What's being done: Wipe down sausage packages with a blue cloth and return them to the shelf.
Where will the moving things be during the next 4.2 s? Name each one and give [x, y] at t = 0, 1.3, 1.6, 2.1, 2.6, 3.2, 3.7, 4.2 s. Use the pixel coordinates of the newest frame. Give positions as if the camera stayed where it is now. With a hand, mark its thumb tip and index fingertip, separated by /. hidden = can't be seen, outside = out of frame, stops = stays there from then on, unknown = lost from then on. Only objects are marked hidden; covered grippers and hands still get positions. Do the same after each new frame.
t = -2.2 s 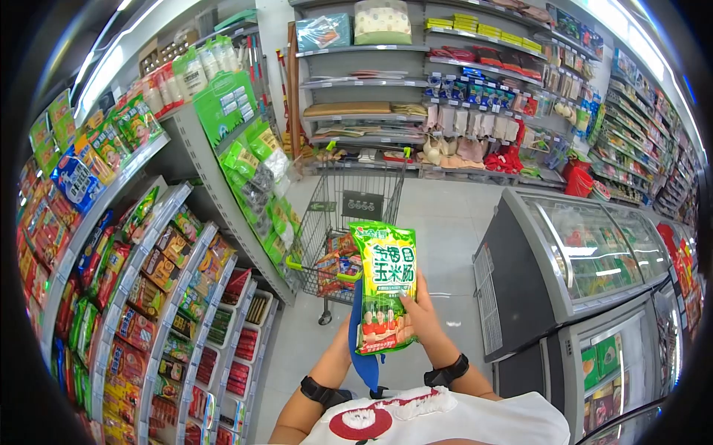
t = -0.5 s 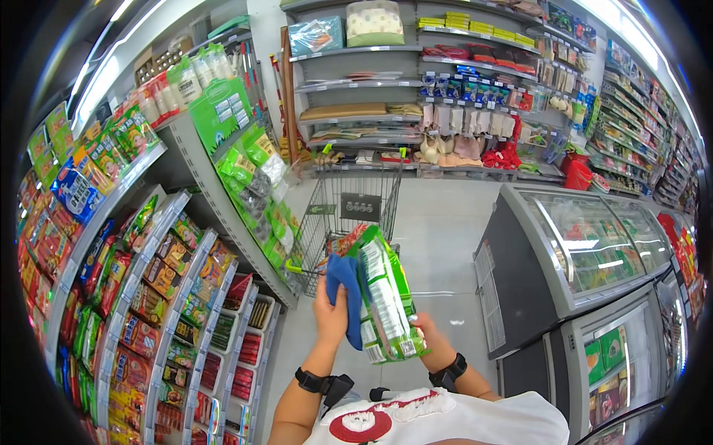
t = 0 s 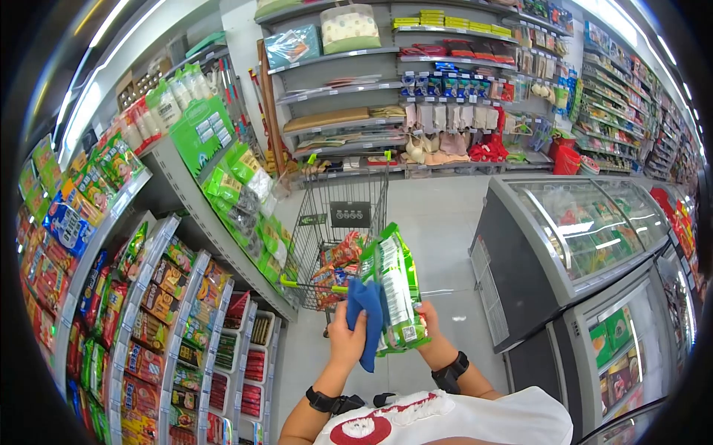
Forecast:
blue cloth: [365, 317] [255, 339] [195, 364] [167, 357] [145, 295] [124, 265] [122, 259] [128, 255]
green corn sausage package: [394, 291] [272, 274] [199, 298] [153, 298] [142, 251] [130, 244] [120, 237] [117, 241]
left hand: [362, 312]/[356, 305] [253, 331]/[258, 315] [185, 359]/[203, 340] [157, 350]/[163, 340] [135, 289]/[141, 281] [118, 259]/[119, 252] [116, 252]/[112, 249] [124, 249]/[109, 253]
right hand: [416, 305]/[390, 298] [290, 290]/[275, 282] [214, 294]/[202, 292] [168, 292]/[157, 296] [157, 237]/[145, 244] [133, 226]/[128, 235] [131, 227]/[124, 226] [124, 236]/[120, 230]

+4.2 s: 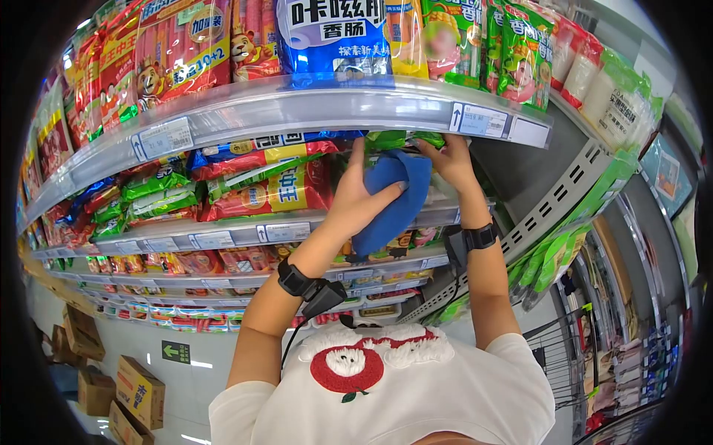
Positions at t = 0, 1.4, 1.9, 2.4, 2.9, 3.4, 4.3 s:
blue cloth: [393, 198] [332, 376] outside outside outside [504, 421] [482, 419]
left hand: [400, 186]/[364, 137] [329, 352]/[331, 340] outside outside outside [504, 422]/[501, 417] [447, 415]/[437, 417]
right hand: [417, 143]/[422, 126] [351, 371]/[342, 360] outside outside outside [515, 419]/[508, 415] [481, 412]/[480, 403]

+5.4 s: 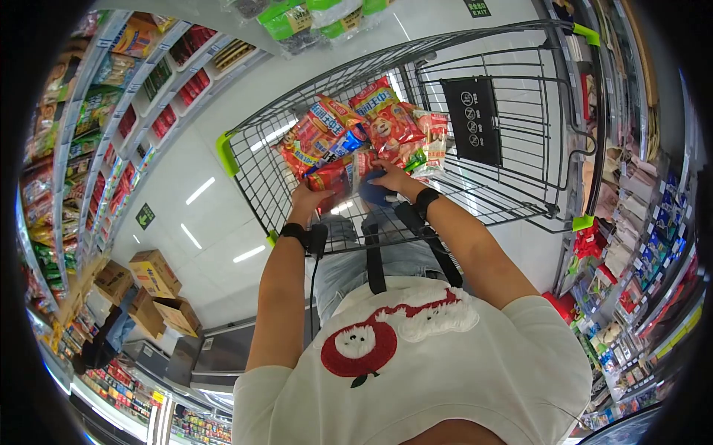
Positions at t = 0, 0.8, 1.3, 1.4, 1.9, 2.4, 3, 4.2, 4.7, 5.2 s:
blue cloth: [374, 187] [371, 189] [323, 285] [295, 308] [227, 366] outside outside outside outside [194, 441]
red and gold sausage package: [338, 180] [334, 188] [278, 389] [255, 419] [203, 390] [191, 412] [183, 420] [173, 428] [176, 429] [200, 441]
left hand: [331, 193]/[312, 183] [334, 204]/[309, 179] [277, 362]/[263, 352] [265, 393]/[250, 388] [185, 379]/[199, 358] [178, 395]/[190, 394] [177, 411]/[167, 395] [184, 414]/[167, 413] [183, 415]/[166, 416] [199, 432]/[179, 416]
right hand: [369, 184]/[372, 164] [371, 178]/[363, 155] [307, 286]/[287, 240] [281, 310]/[262, 281] [211, 371]/[174, 342] outside outside outside [198, 442]/outside [197, 439]/[180, 437]

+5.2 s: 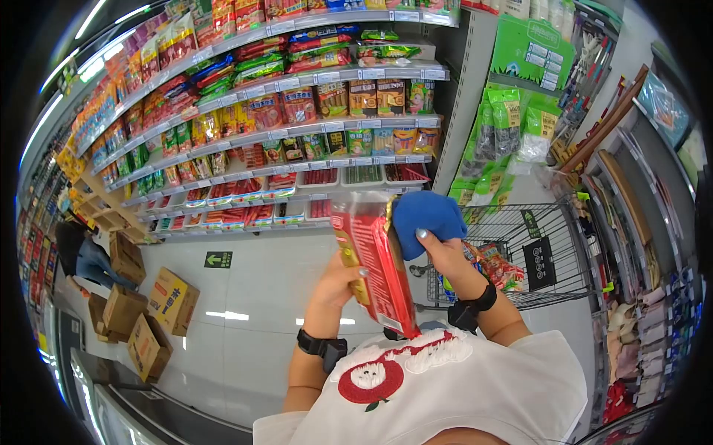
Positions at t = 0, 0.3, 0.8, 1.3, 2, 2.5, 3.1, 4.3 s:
blue cloth: [427, 220] [412, 207] [420, 207] [411, 263] [380, 260] [379, 261] [369, 197] [404, 71]
red and gold sausage package: [374, 263] [389, 272] [395, 273] [328, 257] [301, 268] [308, 271] [327, 221] [384, 67]
left hand: [367, 268]/[369, 236] [378, 282]/[392, 249] [373, 256]/[397, 247] [282, 238]/[307, 227] [274, 250]/[297, 245] [282, 247]/[303, 242] [296, 212]/[312, 205] [369, 75]/[374, 70]
right hand: [416, 233]/[416, 206] [398, 225]/[392, 203] [409, 221]/[409, 198] [419, 280]/[401, 249] [383, 276]/[372, 248] [381, 276]/[373, 251] [368, 211]/[370, 176] [401, 67]/[395, 69]

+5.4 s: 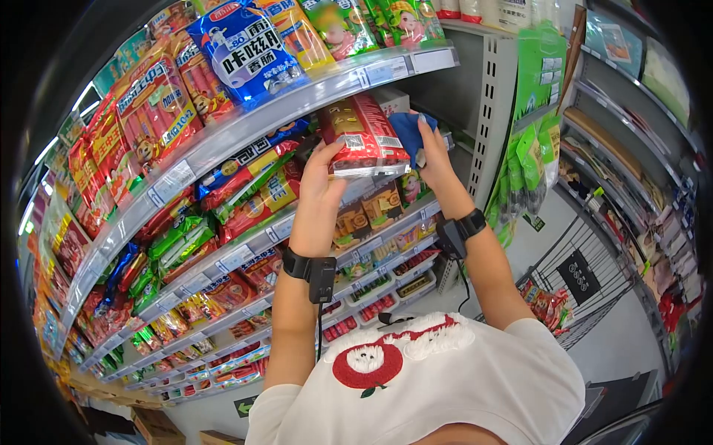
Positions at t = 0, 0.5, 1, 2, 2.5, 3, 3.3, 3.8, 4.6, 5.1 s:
blue cloth: [410, 133] [406, 115] [397, 106] [374, 97] [385, 99] [397, 100] [422, 172] [472, 333] [576, 421] [622, 336]
red and gold sausage package: [361, 136] [361, 127] [351, 121] hidden hidden hidden hidden hidden hidden hidden
left hand: [343, 144]/[344, 134] [325, 129]/[334, 124] [342, 141]/[334, 127] [347, 141]/[307, 128] [339, 127]/[312, 116] [345, 167]/[320, 144] [368, 233]/[370, 214] [441, 348]/[447, 348] [562, 359]/[563, 357] [576, 309]/[577, 312]
right hand: [420, 120]/[411, 113] [384, 151]/[410, 99] [374, 130]/[401, 94] [351, 105]/[385, 80] [345, 104]/[374, 86] [385, 111]/[408, 83] [416, 183]/[433, 156] [463, 344]/[483, 322] [573, 423]/[584, 415] [620, 339]/[625, 323]

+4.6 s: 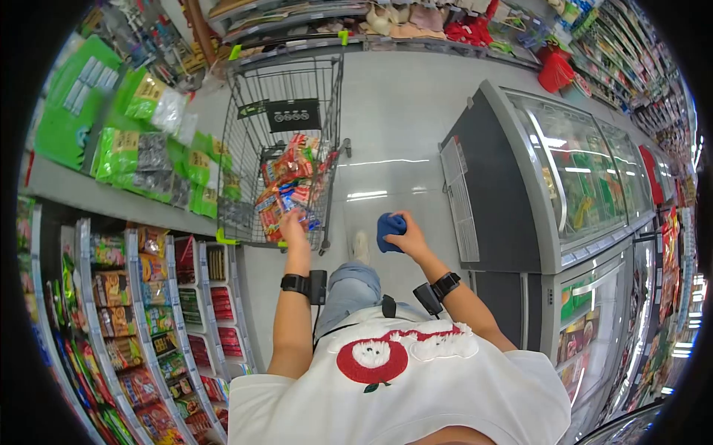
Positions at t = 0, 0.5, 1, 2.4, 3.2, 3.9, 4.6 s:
blue cloth: [391, 231] [335, 124] [283, 122] [287, 152] [250, 132] [321, 47] [305, 62]
red sausage package with cartoon lion: [287, 168] [287, 168] [287, 168] [282, 173] [273, 159] [289, 98] [304, 112]
left hand: [296, 211]/[298, 208] [288, 152]/[292, 152] [279, 178]/[284, 178] [286, 179]/[293, 180] [268, 168]/[278, 164] [294, 96]/[276, 101] [328, 113]/[290, 118]
right hand: [387, 237]/[394, 217] [335, 128]/[330, 109] [277, 119]/[279, 125] [280, 151]/[284, 151] [247, 132]/[248, 129] [320, 43]/[314, 46] [321, 72]/[304, 55]

